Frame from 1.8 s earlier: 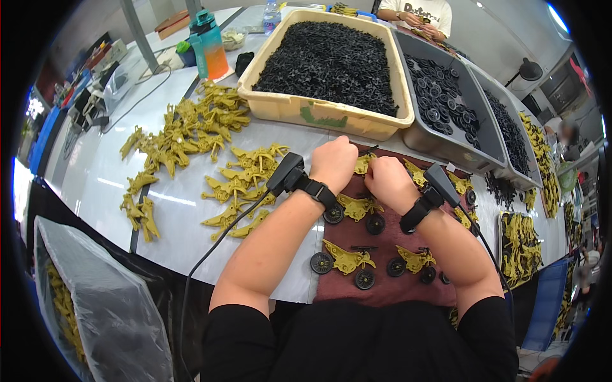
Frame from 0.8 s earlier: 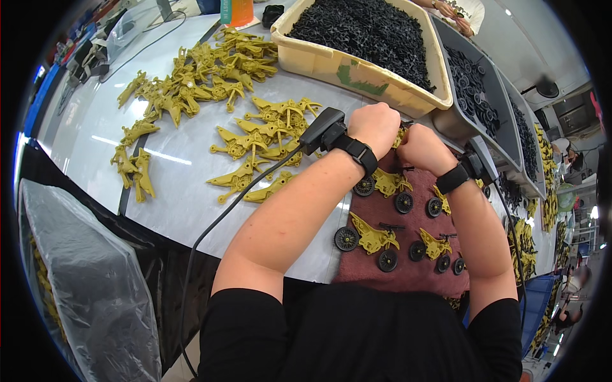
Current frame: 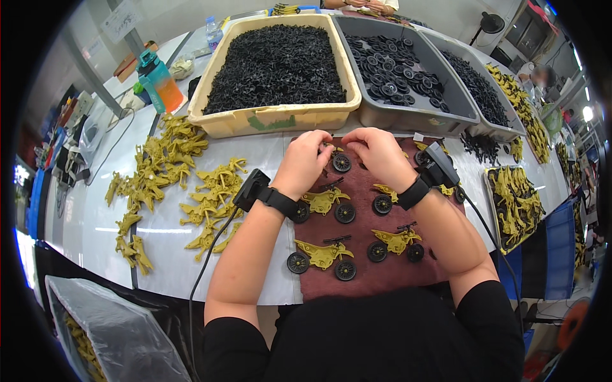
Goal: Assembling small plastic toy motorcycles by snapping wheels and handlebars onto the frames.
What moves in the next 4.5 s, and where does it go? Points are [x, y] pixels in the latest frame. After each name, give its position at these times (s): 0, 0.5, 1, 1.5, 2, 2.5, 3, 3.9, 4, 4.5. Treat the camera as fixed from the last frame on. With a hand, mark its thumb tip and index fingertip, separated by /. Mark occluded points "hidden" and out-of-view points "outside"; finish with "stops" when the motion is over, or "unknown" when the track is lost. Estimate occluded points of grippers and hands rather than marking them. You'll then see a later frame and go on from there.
handful of small black plastic parts: hidden hidden hidden hidden hidden hidden hidden hidden [386, 148] [403, 157]
small black kickstand: hidden hidden [385, 140] [391, 163] hidden hidden hidden hidden hidden hidden
left hand: [328, 148]/[328, 138] [320, 144]/[318, 143] [342, 155]/[349, 146] [366, 158]/[367, 157] [376, 156]/[370, 157] [379, 153]/[369, 160] [372, 159]/[370, 160] [373, 144]/[387, 123] [394, 158]/[398, 129] [415, 168]/[421, 156]
right hand: [351, 146]/[345, 141] [341, 151]/[336, 150] [392, 142]/[385, 135] [395, 167]/[395, 164] [392, 167]/[396, 168] [397, 167]/[398, 172] [394, 166]/[395, 171] [406, 145]/[405, 150] [400, 149]/[389, 142] [426, 152]/[423, 149]

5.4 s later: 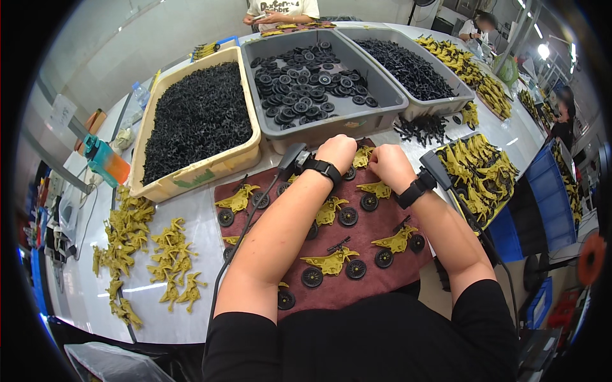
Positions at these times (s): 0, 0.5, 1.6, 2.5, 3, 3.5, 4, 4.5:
handful of small black plastic parts: hidden hidden hidden [364, 169] [366, 173] [377, 180] [376, 183] hidden
small black kickstand: hidden hidden hidden hidden [378, 164] [383, 172] [383, 168] [389, 193]
left hand: [351, 155]/[344, 153] [349, 151]/[349, 152] [352, 154]/[352, 152] [366, 148]/[374, 160] [375, 153]/[382, 165] [383, 157]/[385, 172] [385, 152]/[389, 174] [372, 182]/[367, 179]
right hand: [374, 164]/[374, 163] [374, 164]/[376, 165] [373, 163]/[376, 167] [373, 165]/[370, 163] [385, 165]/[384, 159] [384, 175]/[383, 165] [385, 174]/[382, 166] [392, 195]/[395, 196]

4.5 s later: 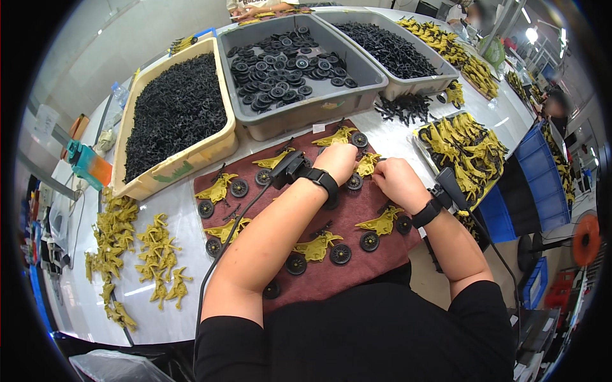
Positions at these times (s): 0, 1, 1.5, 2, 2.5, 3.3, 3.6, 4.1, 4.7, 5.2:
handful of small black plastic parts: hidden hidden [355, 153] [320, 181] hidden hidden hidden hidden [298, 189] [253, 229]
small black kickstand: hidden hidden hidden [330, 181] [322, 187] [322, 196] hidden hidden hidden hidden
left hand: [355, 164]/[350, 161] [358, 161]/[356, 161] [366, 168]/[356, 145] [342, 192]/[334, 172] [299, 187]/[297, 185] [300, 191]/[293, 190] [301, 191]/[294, 189] [304, 191]/[298, 188] [303, 194]/[291, 182] [263, 231]/[247, 213]
right hand: [376, 176]/[379, 177] [381, 173]/[385, 177] [368, 163]/[366, 153] [336, 181]/[335, 176] [324, 191]/[324, 185] [326, 199]/[330, 198] [324, 201]/[330, 201] [326, 205]/[332, 206] [295, 193]/[299, 186] [253, 234]/[249, 223]

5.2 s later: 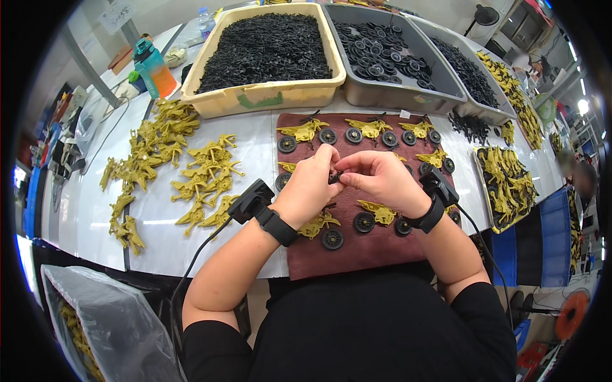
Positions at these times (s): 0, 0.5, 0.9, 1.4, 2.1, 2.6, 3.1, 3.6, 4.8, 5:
handful of small black plastic parts: [334, 177] hidden hidden hidden hidden hidden [306, 174] [311, 192] hidden hidden
small black kickstand: [338, 173] [339, 168] [327, 172] hidden hidden hidden hidden hidden [311, 190] [311, 190]
small black kickstand: hidden hidden hidden hidden hidden hidden [306, 174] [324, 189] [329, 209] [325, 212]
left hand: [342, 182]/[334, 159] [331, 163]/[334, 172] [308, 148]/[311, 157] [304, 169]/[299, 167] [311, 164]/[302, 166] [313, 162]/[306, 163] [319, 182]/[316, 159] [330, 205]/[331, 181] [310, 219]/[304, 214] [309, 219]/[304, 214]
right hand: [342, 178]/[335, 169] [344, 168]/[342, 169] [336, 171]/[335, 164] [319, 182]/[324, 180] [323, 184]/[325, 183] [323, 182]/[331, 182] [316, 175]/[311, 166] [329, 192]/[327, 187] [337, 214]/[335, 202] [336, 228]/[331, 219]

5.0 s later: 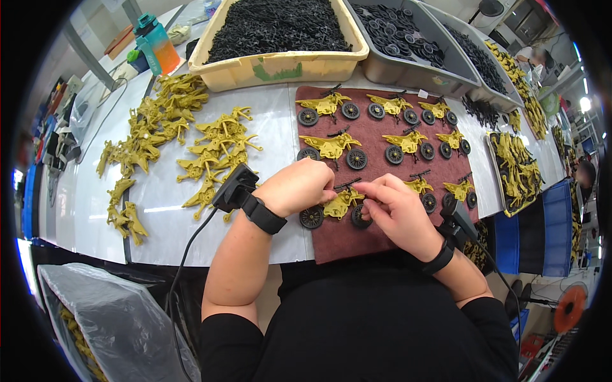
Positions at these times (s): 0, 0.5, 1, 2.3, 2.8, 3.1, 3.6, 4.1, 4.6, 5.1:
small black kickstand: [355, 188] [357, 213] [346, 218] hidden hidden hidden [346, 224] hidden hidden hidden
small black kickstand: hidden hidden hidden hidden hidden [369, 195] [413, 190] [422, 201] [413, 205] [413, 205]
left hand: [332, 198]/[326, 193] [333, 197]/[326, 192] [335, 196]/[326, 189] [337, 194]/[330, 187] [365, 227]/[375, 186] [381, 212]/[383, 192] [382, 169]/[375, 170] [395, 186]/[387, 183] [396, 182]/[392, 180] [396, 183]/[397, 182]
right hand: [365, 206]/[360, 196] [363, 219]/[362, 209] [354, 223]/[356, 219] [349, 222]/[356, 222] [364, 212]/[361, 193] [376, 201]/[374, 188] [414, 196]/[409, 191] [429, 203]/[431, 196] [415, 209]/[418, 209] [415, 209]/[418, 207]

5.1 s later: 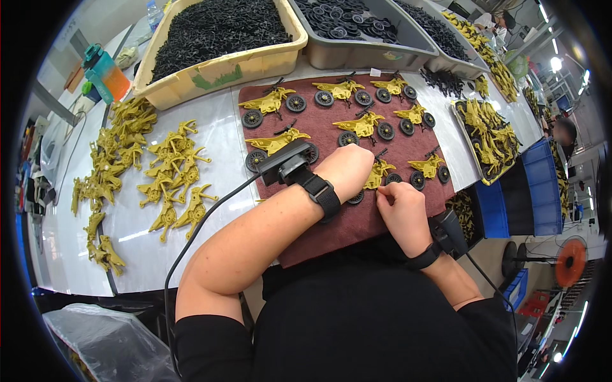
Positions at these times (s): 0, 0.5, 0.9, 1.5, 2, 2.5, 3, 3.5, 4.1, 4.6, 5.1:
small black kickstand: hidden hidden hidden [406, 167] [449, 174] [427, 193] [428, 183] [428, 183] hidden hidden hidden
left hand: [357, 170]/[358, 169] [356, 168]/[357, 166] [366, 177]/[363, 153] [411, 186]/[408, 161] [418, 166]/[412, 163] [408, 163]/[401, 161] [414, 169]/[410, 164] [416, 167]/[411, 165] [416, 166]/[416, 165] [425, 155]/[418, 153] [275, 130]/[272, 131]
right hand: [381, 194]/[384, 192] [380, 191]/[385, 191] [383, 190]/[391, 189] [411, 168]/[410, 164] [452, 176]/[447, 166] [430, 199]/[432, 193] [429, 189]/[433, 189] [431, 185]/[433, 186] [433, 186]/[436, 187] [432, 186]/[439, 187] [336, 123]/[323, 117]

